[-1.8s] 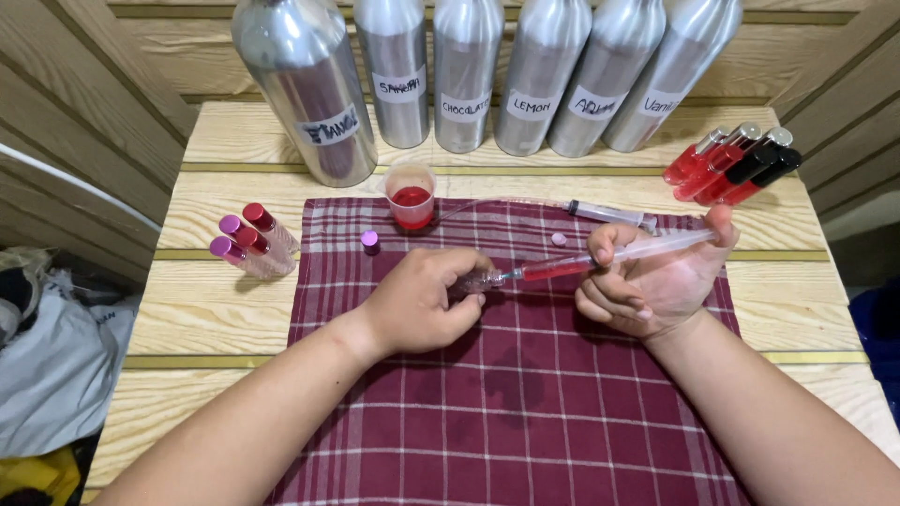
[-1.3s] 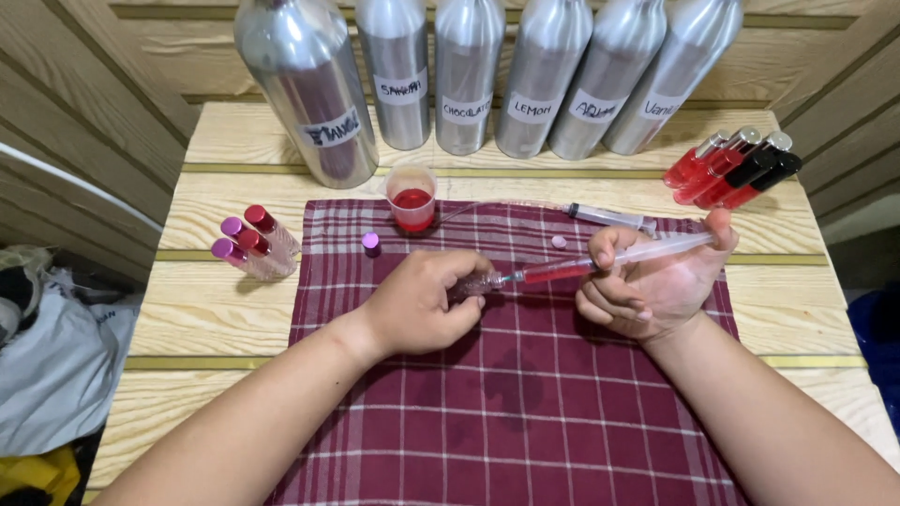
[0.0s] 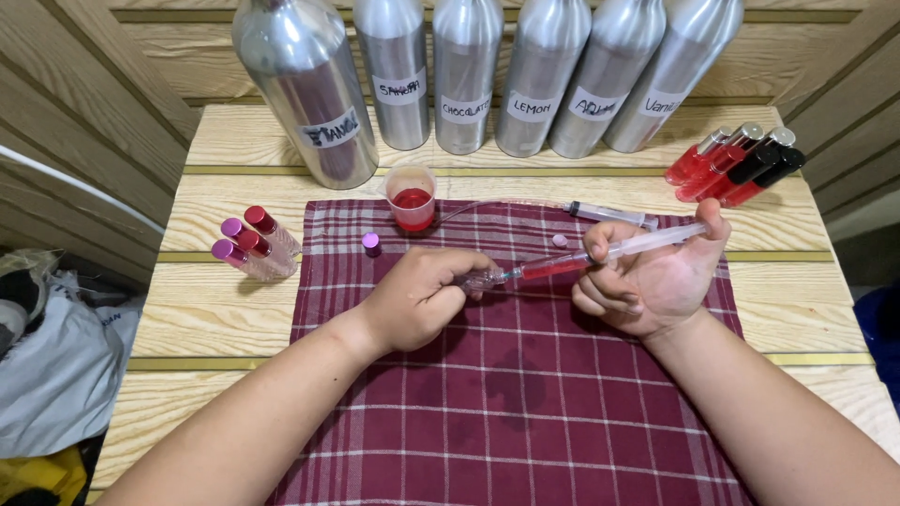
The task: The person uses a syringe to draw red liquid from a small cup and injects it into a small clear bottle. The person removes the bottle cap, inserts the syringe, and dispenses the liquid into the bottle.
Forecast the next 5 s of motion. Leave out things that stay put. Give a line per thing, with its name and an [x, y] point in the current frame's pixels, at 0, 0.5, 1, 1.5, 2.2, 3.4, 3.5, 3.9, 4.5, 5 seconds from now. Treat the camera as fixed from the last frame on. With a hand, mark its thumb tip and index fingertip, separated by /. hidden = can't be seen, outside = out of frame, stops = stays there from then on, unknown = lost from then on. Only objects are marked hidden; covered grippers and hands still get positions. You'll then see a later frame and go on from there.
left hand: [458, 291]/[497, 280] [455, 289]/[497, 287] [469, 262]/[498, 276] [455, 261]/[499, 279] [460, 263]/[496, 286] [502, 303]/[502, 283] stops
right hand: [723, 206]/[595, 254] [726, 202]/[610, 257] [725, 201]/[612, 254] [726, 204]/[611, 255] [724, 203]/[609, 257] [717, 206]/[610, 260] [717, 204]/[609, 261] [710, 206]/[607, 260] [703, 212]/[596, 264] [686, 202]/[588, 257]

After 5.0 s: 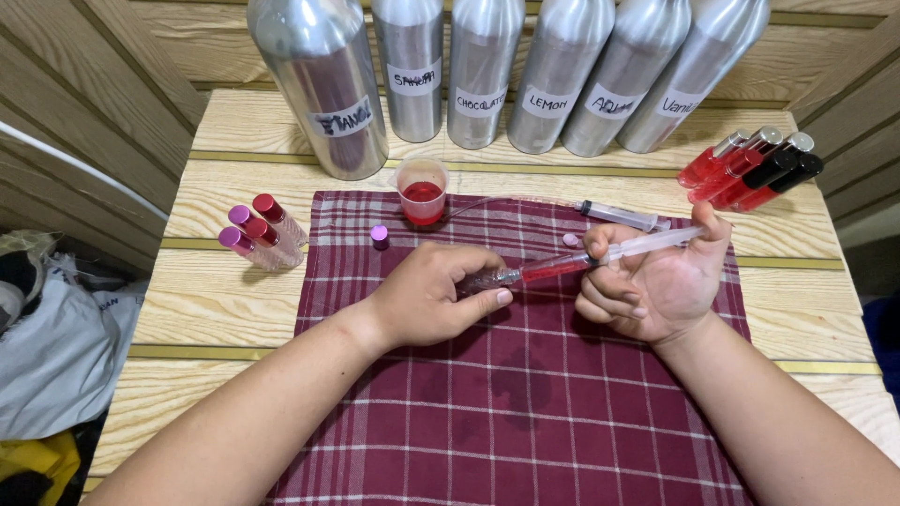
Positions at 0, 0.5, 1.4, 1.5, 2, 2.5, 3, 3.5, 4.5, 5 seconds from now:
large plastic syringe with needle: [598, 257] [599, 256] [611, 254] stops
right hand: [705, 205]/[602, 257] [706, 207]/[602, 263] [729, 206]/[612, 248] [730, 205]/[613, 248] stops

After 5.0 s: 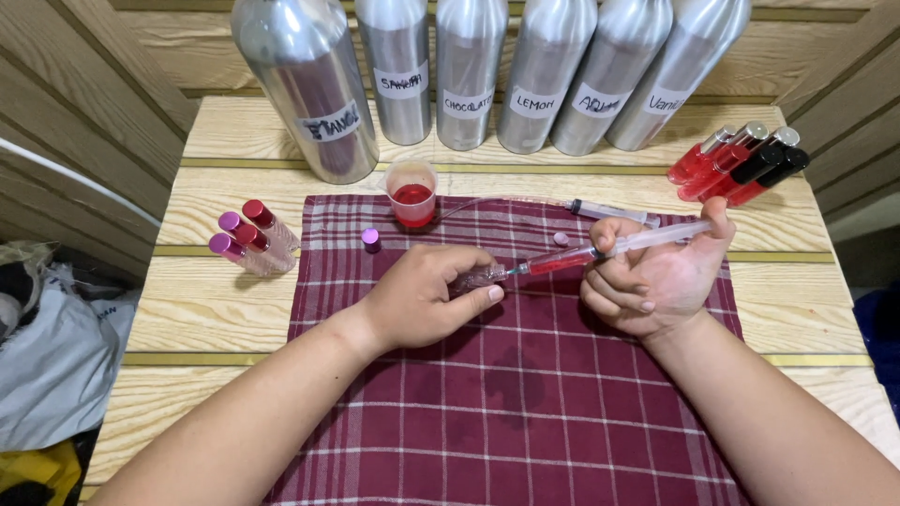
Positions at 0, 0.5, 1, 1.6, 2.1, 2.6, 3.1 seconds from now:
left hand: [501, 292]/[498, 287] [498, 294]/[501, 278] [471, 284]/[500, 280] [455, 288]/[493, 280] [456, 289]/[497, 279] [459, 300]/[497, 277] [462, 305]/[500, 276]

